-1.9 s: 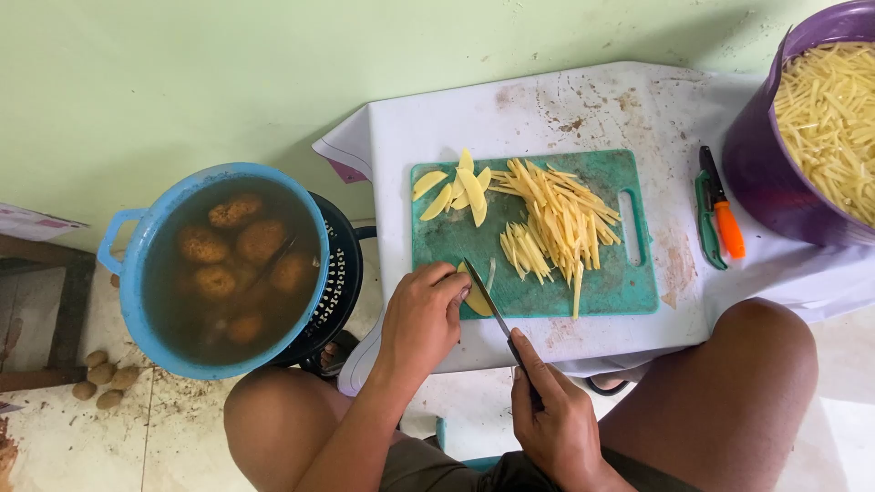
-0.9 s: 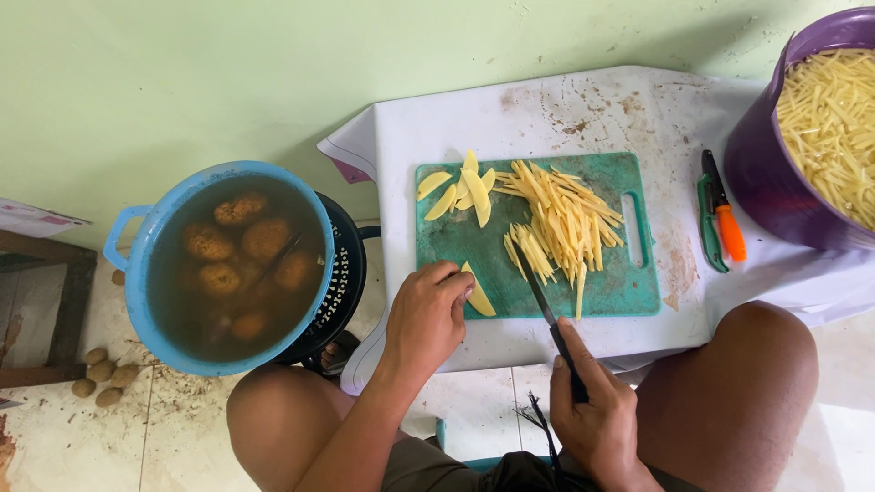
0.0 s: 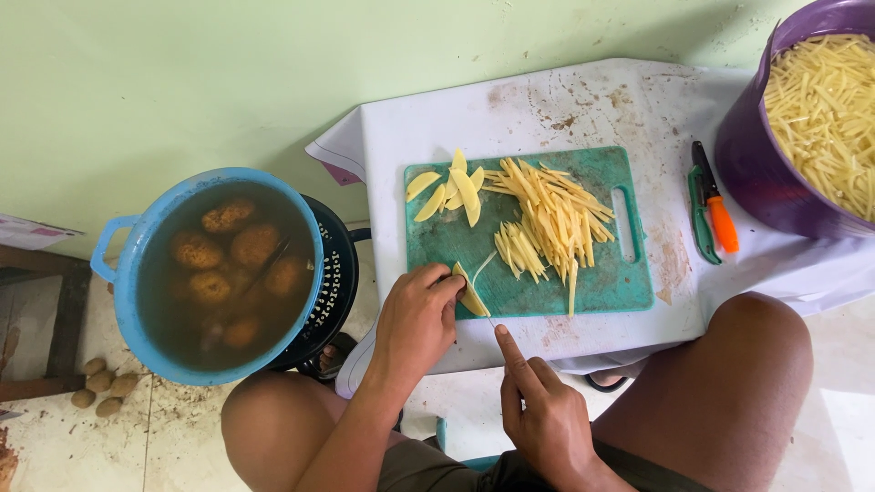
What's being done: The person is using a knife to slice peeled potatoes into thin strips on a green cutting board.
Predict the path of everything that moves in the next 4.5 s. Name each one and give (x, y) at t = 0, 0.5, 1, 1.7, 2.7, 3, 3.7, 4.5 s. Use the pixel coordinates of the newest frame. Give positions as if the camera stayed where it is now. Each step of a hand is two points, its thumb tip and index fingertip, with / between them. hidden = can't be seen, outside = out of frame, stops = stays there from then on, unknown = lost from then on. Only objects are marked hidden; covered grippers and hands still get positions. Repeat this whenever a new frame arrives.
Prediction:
black-handled kitchen knife: (498, 328) (490, 318) (501, 335) (501, 328) (529, 313) (546, 303) (541, 307) (537, 310)
left hand: (446, 301)/(461, 284) (446, 300)/(462, 284) (449, 297)/(461, 284) (449, 298)/(460, 287) (452, 297)/(462, 290) (504, 312)/(508, 270) (533, 320)/(527, 249) (514, 316)/(514, 243)
right hand: (515, 377)/(504, 327) (505, 364)/(496, 317) (520, 386)/(511, 340) (520, 377)/(511, 333) (554, 363)/(540, 324) (573, 354)/(553, 315) (568, 353)/(547, 317) (565, 358)/(546, 322)

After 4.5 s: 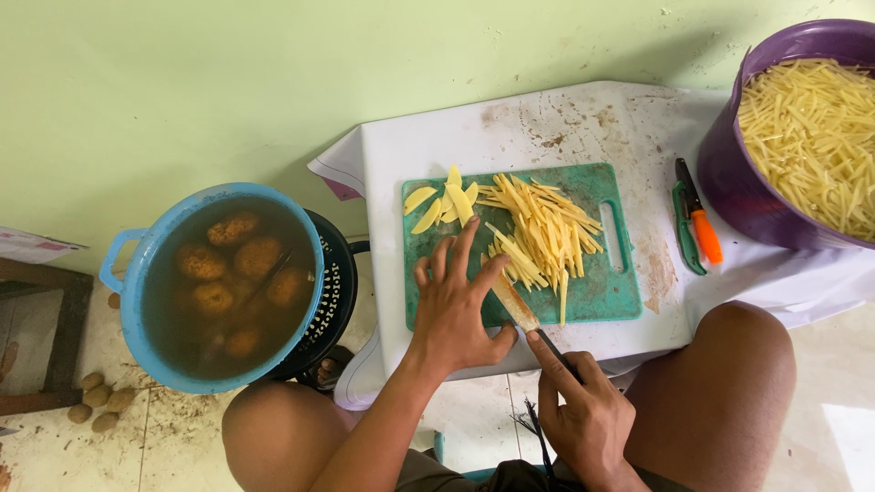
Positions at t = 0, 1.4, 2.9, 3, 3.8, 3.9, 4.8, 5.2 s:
black-handled kitchen knife: (528, 323) (483, 337) (477, 331) (480, 334) (476, 326) (477, 326) (494, 332) (481, 339)
left hand: (506, 329)/(505, 258) (437, 306)/(449, 302) (440, 302)/(451, 298) (440, 301)/(450, 300) (439, 304)/(449, 300) stops
right hand: (556, 370)/(536, 335) (505, 390)/(492, 342) (498, 383)/(485, 331) (501, 389)/(489, 340) (494, 377)/(485, 326) (494, 378)/(485, 327) (513, 387)/(506, 341) (504, 391)/(491, 341)

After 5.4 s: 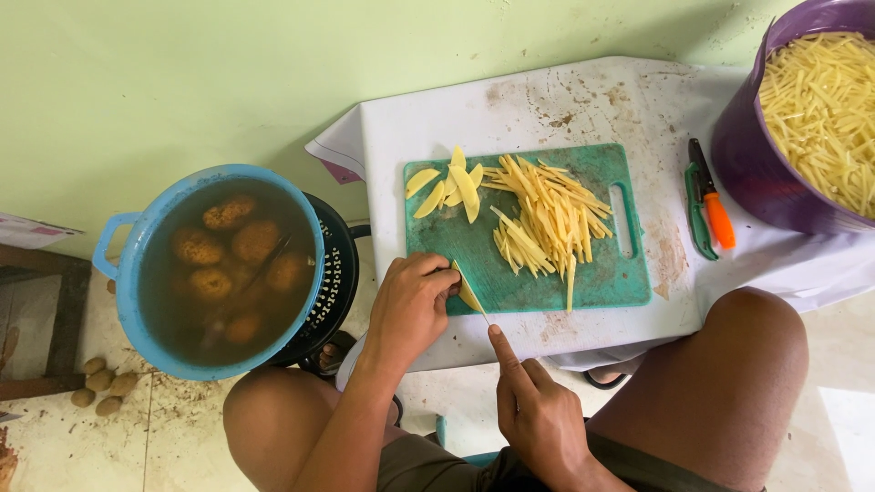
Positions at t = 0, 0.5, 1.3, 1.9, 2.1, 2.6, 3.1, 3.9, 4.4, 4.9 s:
black-handled kitchen knife: (489, 324) (486, 319) (488, 318) (497, 332) (490, 322) (513, 322) (489, 321) stops
right hand: (511, 377)/(499, 326) (510, 372)/(495, 322) (507, 371)/(496, 321) (521, 389)/(511, 339) (508, 373)/(498, 324) (532, 378)/(525, 330) (510, 375)/(498, 324) (509, 377)/(497, 326) (502, 367)/(492, 317) (506, 372)/(496, 323)

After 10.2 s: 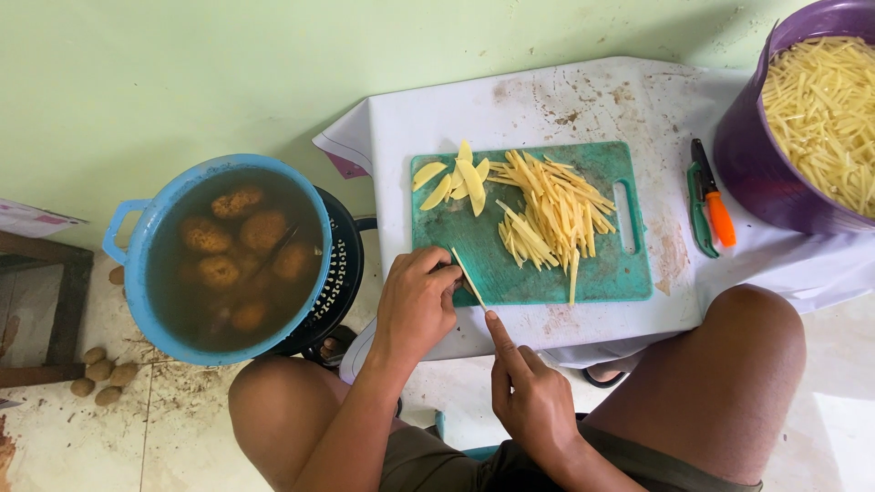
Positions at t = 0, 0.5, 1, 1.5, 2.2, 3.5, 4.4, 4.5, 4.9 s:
black-handled kitchen knife: (487, 312) (489, 315) (500, 306) (490, 314) (483, 306) (518, 278) (532, 303) (544, 306) (502, 340)
small bunch of thin potato strips: hidden hidden hidden hidden hidden (493, 241) (511, 237) stops
left hand: (444, 285)/(459, 277) (443, 285)/(459, 278) (444, 286)/(457, 285) (443, 286)/(456, 283) (445, 286)/(455, 285) (500, 301)/(490, 271) (502, 296)/(507, 239) (490, 288)/(498, 230) (430, 260)/(436, 209)
right hand: (506, 361)/(495, 312) (509, 367)/(498, 317) (517, 357)/(510, 310) (510, 363)/(498, 315) (503, 357)/(492, 306) (536, 320)/(526, 286) (554, 343)/(544, 310) (565, 352)/(563, 314) (532, 383)/(524, 344)

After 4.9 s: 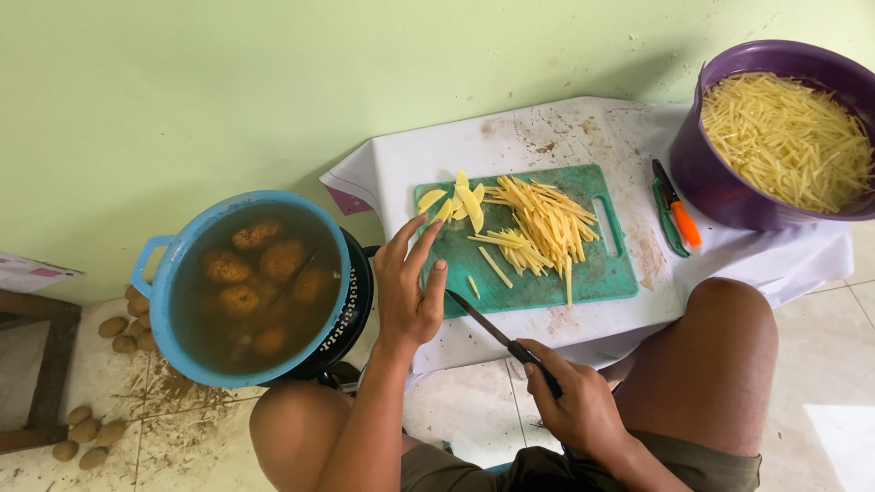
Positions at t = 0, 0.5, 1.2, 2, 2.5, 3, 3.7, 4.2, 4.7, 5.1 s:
black-handled kitchen knife: (505, 340) (547, 304) (649, 268) (660, 265) (607, 284) (535, 323) (524, 326) (509, 330) (503, 328) (508, 336)
peeled potato slice: hidden hidden (450, 231) (458, 224) (458, 286) (482, 293) (483, 298) stops
left hand: (443, 263)/(443, 223) (445, 259)/(440, 227) (456, 244)/(457, 230) (456, 229)/(459, 212) (455, 292)/(446, 294) (475, 305)/(470, 312) (474, 310)/(478, 305) (469, 306)/(477, 304) stops
right hand: (535, 376)/(524, 342) (570, 339)/(567, 307) (667, 303)/(663, 278) (685, 294)/(674, 270) (629, 316)/(622, 290) (559, 362)/(551, 320) (547, 370)/(537, 325) (533, 372)/(522, 328) (526, 372)/(514, 326) (530, 382)/(521, 336)

